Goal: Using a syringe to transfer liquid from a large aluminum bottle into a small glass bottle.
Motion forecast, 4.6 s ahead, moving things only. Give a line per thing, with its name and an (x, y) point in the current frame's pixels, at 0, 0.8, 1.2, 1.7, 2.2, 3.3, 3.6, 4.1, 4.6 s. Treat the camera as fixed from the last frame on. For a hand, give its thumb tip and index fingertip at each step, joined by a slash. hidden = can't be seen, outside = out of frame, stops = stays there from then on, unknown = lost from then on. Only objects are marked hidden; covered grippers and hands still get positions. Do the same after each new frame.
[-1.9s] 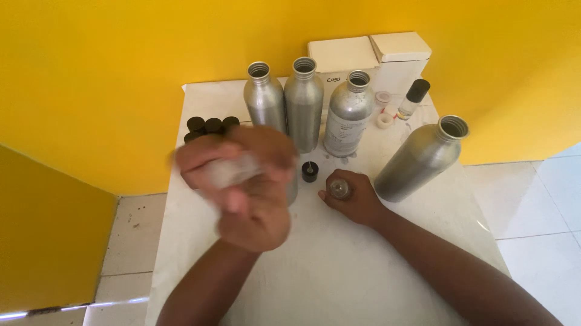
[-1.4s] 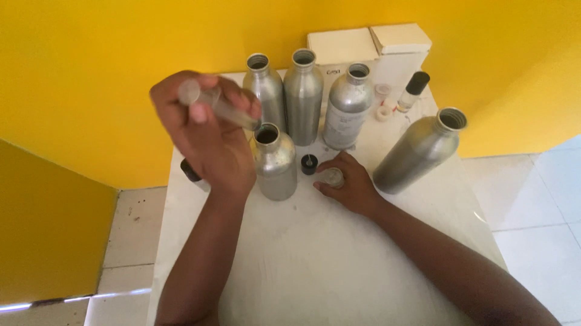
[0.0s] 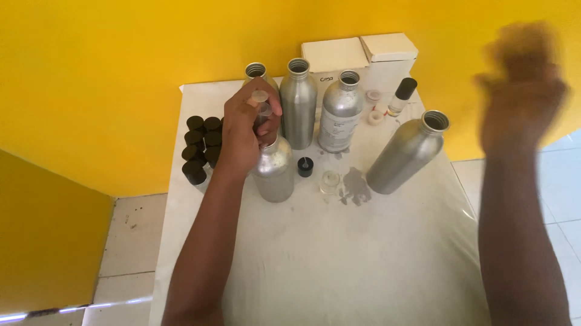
glass vial with black cap: (401, 97) (401, 97) (401, 97) (401, 97) (401, 97) (391, 96) (390, 94) (389, 90) (386, 87)
right hand: (551, 63)/(534, 32) (444, 99)/(421, 93) (420, 102)/(410, 96) (430, 103)/(416, 99) (414, 114)/(408, 108) (388, 116)/(397, 112) (381, 113)/(394, 105) (387, 113)/(393, 100) (391, 112)/(388, 109)

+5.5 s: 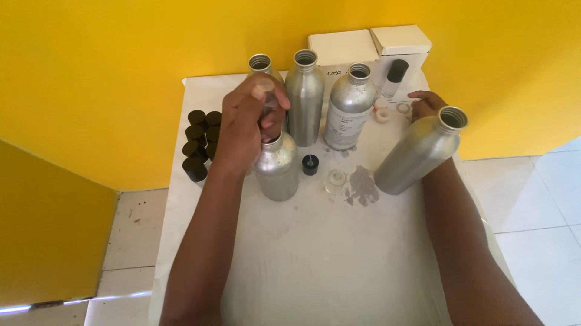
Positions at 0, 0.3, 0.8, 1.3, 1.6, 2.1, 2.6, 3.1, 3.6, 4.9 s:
clear plastic syringe: (268, 100) (264, 94) (261, 93) (256, 92) (254, 91) (251, 93) (254, 98) (251, 100) (257, 97) (253, 95)
left hand: (261, 83)/(285, 102) (255, 78)/(281, 94) (247, 79)/(279, 82) (240, 78)/(274, 64) (237, 77)/(270, 58) (233, 72)/(268, 59) (239, 84)/(269, 88) (236, 85)/(264, 93) (241, 79)/(271, 95) (235, 76)/(267, 89)
right hand: (413, 110)/(409, 105) (419, 115)/(419, 115) (412, 113)/(404, 106) (410, 110)/(401, 99) (433, 99)/(427, 87) outside (225, 231)/(214, 194) (206, 242)/(202, 224) (197, 242)/(192, 221) (194, 246)/(189, 215)

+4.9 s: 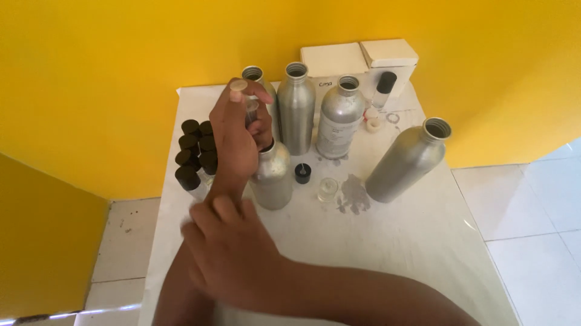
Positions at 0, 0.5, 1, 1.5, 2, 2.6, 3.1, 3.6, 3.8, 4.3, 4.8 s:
clear plastic syringe: (251, 106) (268, 102) (178, 120) (211, 178) (300, 163) (307, 162) (303, 160) (262, 141) (185, 200) (254, 109) (262, 101)
left hand: (233, 88)/(264, 100) (255, 87)/(280, 93) (107, 147)/(194, 98) (185, 193)/(202, 193) (280, 140)/(318, 170) (297, 137)/(326, 169) (295, 134)/(321, 164) (234, 167)/(264, 117) (193, 208)/(170, 191) (238, 89)/(252, 76) (250, 86)/(270, 86)
right hand: (191, 255)/(187, 224) (325, 206)/(335, 193) (316, 202)/(317, 187) (319, 208)/(313, 190) (317, 205)/(315, 196) (320, 206)/(313, 188) (319, 207)/(312, 186) (321, 205)/(316, 194) (326, 210)/(318, 195) (322, 209)/(316, 194) (321, 209)/(313, 195)

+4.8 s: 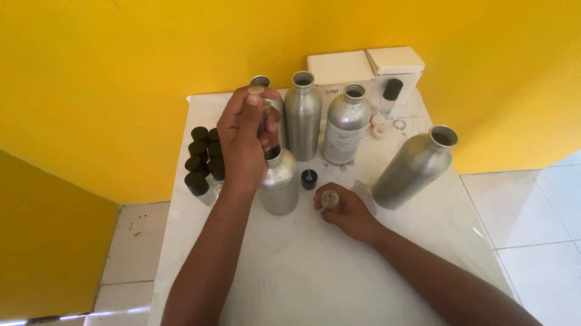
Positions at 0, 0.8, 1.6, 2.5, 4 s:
left hand: (251, 95)/(271, 94) (237, 92)/(260, 77) (237, 92)/(262, 77) (233, 96)/(257, 79) (253, 92)/(278, 75)

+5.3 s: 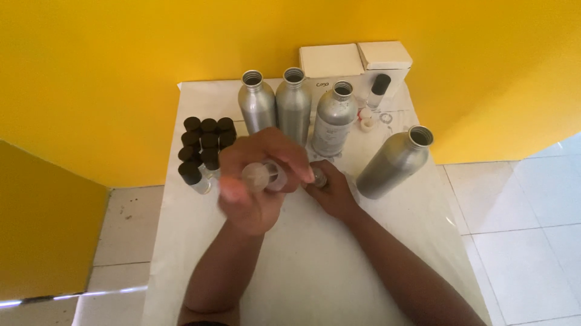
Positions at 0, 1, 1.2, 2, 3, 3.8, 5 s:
clear plastic syringe: (270, 176) (304, 131) (305, 131) (307, 133) (307, 135) (193, 115) (252, 130)
left hand: (219, 184)/(295, 182) (291, 106)/(327, 132) (292, 104)/(326, 129) (293, 107)/(327, 127) (295, 109)/(321, 119) (175, 114)/(182, 98) (238, 114)/(256, 109)

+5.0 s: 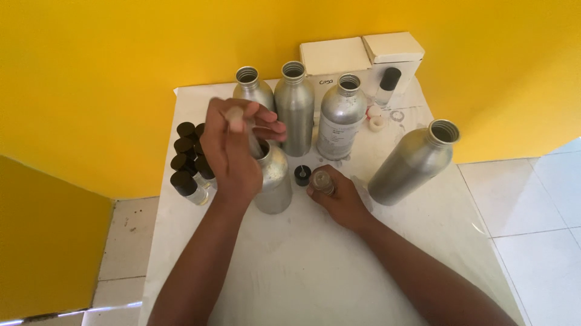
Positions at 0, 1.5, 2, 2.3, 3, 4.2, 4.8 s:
clear plastic syringe: (247, 132) (237, 113) (233, 118) (230, 117) (160, 198) (269, 175) (270, 172)
small open glass bottle: (321, 183) (319, 184) (319, 185) (320, 185) (325, 193) (327, 199) (327, 200)
left hand: (229, 113)/(252, 109) (219, 107)/(244, 81) (216, 108)/(240, 79) (210, 109)/(237, 81) (105, 192)/(192, 212) (245, 149)/(288, 183) (240, 149)/(290, 183)
right hand: (308, 187)/(309, 182) (309, 190)/(308, 182) (309, 189)/(308, 182) (309, 191)/(308, 183) (307, 197)/(314, 189) (308, 199)/(318, 194) (310, 199)/(317, 194)

